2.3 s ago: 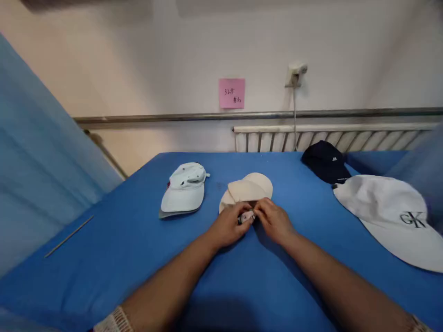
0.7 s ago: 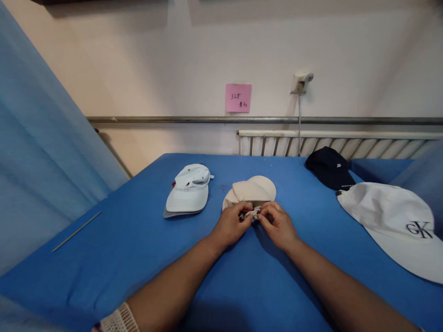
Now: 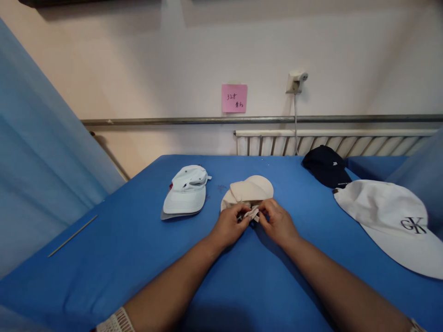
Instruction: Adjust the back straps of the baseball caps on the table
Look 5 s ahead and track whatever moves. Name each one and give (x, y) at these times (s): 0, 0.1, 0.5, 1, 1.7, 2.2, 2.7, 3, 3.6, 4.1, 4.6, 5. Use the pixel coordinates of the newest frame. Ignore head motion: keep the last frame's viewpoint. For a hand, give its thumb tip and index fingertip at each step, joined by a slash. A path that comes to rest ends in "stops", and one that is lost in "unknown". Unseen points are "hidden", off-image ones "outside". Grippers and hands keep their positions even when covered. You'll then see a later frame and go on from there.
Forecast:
beige baseball cap: (248, 195) (247, 195) (247, 195) (246, 196) (248, 196) (253, 200) (254, 207) (252, 205) (253, 204) (259, 207) stops
left hand: (252, 218)/(254, 214) (249, 216)/(251, 213) (248, 214)/(250, 213) (249, 220)/(253, 217) (246, 225)/(256, 222) (256, 232)/(254, 226) (241, 209)/(242, 201) (242, 210)/(244, 205) (241, 207)/(242, 207) (241, 206)/(237, 200) (244, 208)/(242, 208) (238, 205)/(236, 207)
right hand: (262, 213)/(259, 213) (262, 214)/(260, 214) (262, 216)/(259, 214) (260, 218)/(260, 219) (264, 216)/(263, 217) (277, 214)/(271, 209) (272, 210)/(268, 210) (264, 210)/(263, 205) (262, 209)/(264, 214) (277, 200)/(280, 203) (276, 199)/(280, 205) (279, 198)/(283, 205)

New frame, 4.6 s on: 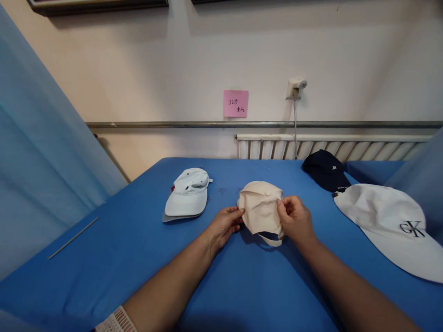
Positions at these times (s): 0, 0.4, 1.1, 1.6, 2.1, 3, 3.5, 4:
beige baseball cap: (260, 209) (262, 210) (256, 213) (256, 211) (258, 211) (257, 216) (255, 219) (246, 210)
left hand: (246, 210)/(244, 210) (240, 207)/(238, 210) (239, 206)/(239, 207) (234, 212)/(238, 209) (242, 218)/(246, 213) (247, 213)/(250, 214) (243, 212)/(244, 214) (224, 197)/(226, 199)
right hand: (278, 202)/(282, 207) (280, 200)/(285, 207) (273, 208)/(276, 217) (263, 231)/(267, 232) (263, 230)/(265, 231) (265, 217)/(269, 224) (265, 219)/(268, 226) (278, 201)/(277, 206)

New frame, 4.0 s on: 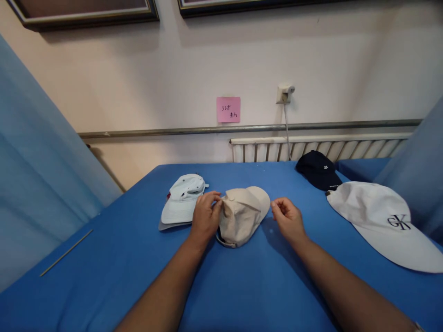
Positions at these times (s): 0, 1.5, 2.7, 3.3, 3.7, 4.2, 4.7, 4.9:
beige baseball cap: (242, 214) (235, 214) (234, 211) (283, 169) stops
left hand: (220, 202)/(222, 204) (205, 219)/(201, 214) (185, 212)/(184, 209) (207, 213)/(207, 212) (214, 217)/(215, 217) (216, 222)/(218, 221) (184, 201)/(178, 195) (188, 195)/(186, 193)
right hand: (272, 204)/(272, 208) (265, 210)/(265, 211) (261, 193)/(266, 196) (291, 178)/(290, 179) (287, 178)/(286, 179) (281, 193)/(285, 193) (256, 214)/(255, 212) (257, 211)/(256, 210)

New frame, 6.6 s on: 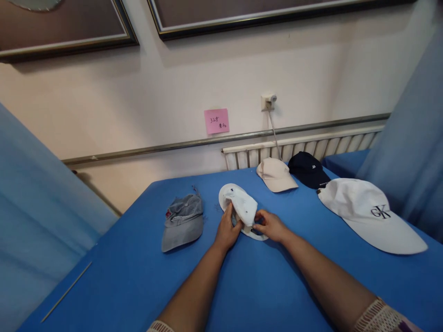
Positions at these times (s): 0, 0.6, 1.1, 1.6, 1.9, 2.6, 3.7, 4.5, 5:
left hand: (243, 221)/(234, 201) (235, 223)/(234, 207) (246, 231)/(252, 225) (252, 238)/(254, 235) (238, 226)/(239, 228) (251, 238)/(250, 238) (247, 228)/(248, 228) stops
right hand: (253, 227)/(254, 220) (251, 234)/(254, 232) (264, 203)/(266, 211) (258, 208)/(261, 215) (263, 203)/(266, 212) (253, 213)/(256, 216) (255, 212)/(257, 215) (254, 220)/(257, 221) (253, 224)/(255, 224)

